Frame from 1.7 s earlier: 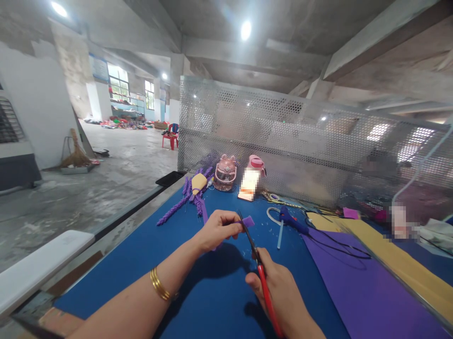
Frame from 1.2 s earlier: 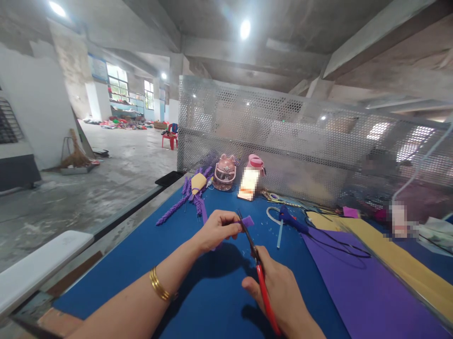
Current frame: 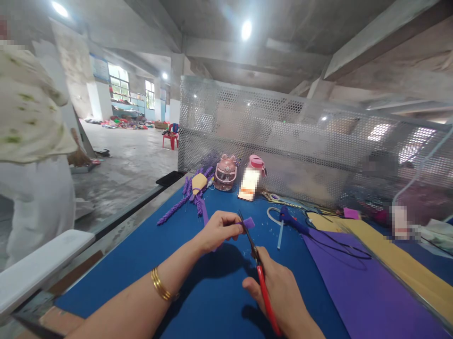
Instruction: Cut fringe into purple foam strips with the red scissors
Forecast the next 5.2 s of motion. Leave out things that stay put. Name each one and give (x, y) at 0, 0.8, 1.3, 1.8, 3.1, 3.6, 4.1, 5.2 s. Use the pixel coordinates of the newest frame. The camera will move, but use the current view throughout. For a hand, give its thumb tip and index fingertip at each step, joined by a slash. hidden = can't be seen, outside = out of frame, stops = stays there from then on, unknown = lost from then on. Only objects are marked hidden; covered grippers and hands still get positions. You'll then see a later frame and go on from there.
right hand: (242, 280)/(250, 261) (246, 276)/(249, 261) (251, 271)/(247, 263) (258, 266)/(246, 267) (257, 272)/(247, 266) unknown

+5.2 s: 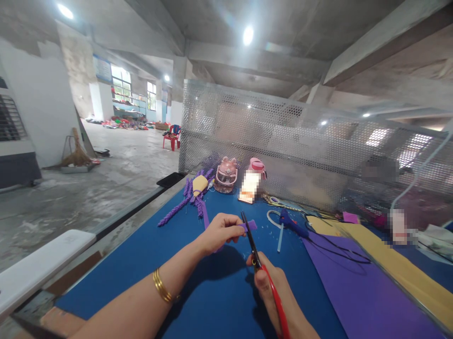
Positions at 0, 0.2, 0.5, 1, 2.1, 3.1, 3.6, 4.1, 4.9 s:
right hand: (258, 271)/(248, 268) (259, 271)/(248, 269) (260, 270)/(248, 269) (263, 269)/(249, 272) (249, 283)/(249, 264) (246, 279)/(250, 264) (248, 279)/(250, 266) (249, 275)/(249, 267) (248, 280)/(250, 265)

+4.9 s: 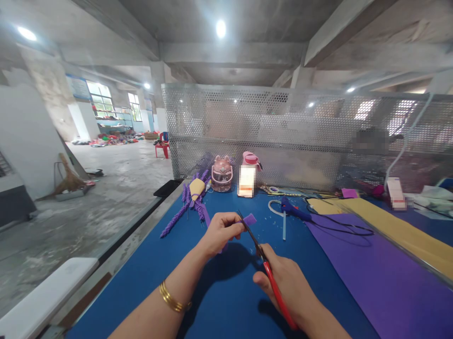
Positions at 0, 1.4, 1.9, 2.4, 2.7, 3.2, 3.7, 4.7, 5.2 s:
right hand: (254, 276)/(256, 260) (254, 271)/(256, 258) (252, 268)/(257, 258) (248, 273)/(257, 257) (254, 269)/(256, 261) (268, 257)/(257, 267) (266, 258)/(257, 267) (273, 259)/(257, 266) (283, 261)/(257, 265)

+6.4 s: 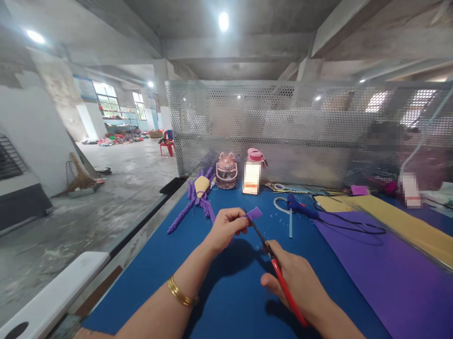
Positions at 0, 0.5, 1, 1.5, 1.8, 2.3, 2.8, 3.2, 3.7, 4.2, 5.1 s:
right hand: (255, 274)/(264, 258) (256, 278)/(263, 258) (268, 276)/(259, 262) (273, 266)/(258, 261) (272, 261)/(258, 260) (273, 263)/(261, 262) (273, 261)/(259, 261) (272, 260)/(259, 259) (275, 260)/(261, 261) (274, 272)/(259, 257) (258, 280)/(261, 256)

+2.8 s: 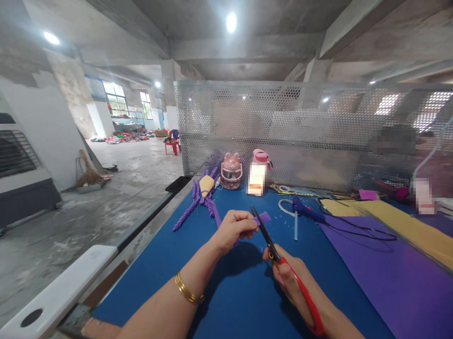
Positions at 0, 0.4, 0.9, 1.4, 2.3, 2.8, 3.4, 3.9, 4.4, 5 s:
right hand: (280, 263)/(264, 262) (279, 262)/(264, 260) (281, 262)/(266, 262) (281, 274)/(264, 258) (264, 281)/(267, 257) (265, 277)/(267, 259) (267, 274)/(267, 259) (267, 274)/(266, 258) (265, 279)/(267, 257) (269, 271)/(266, 258)

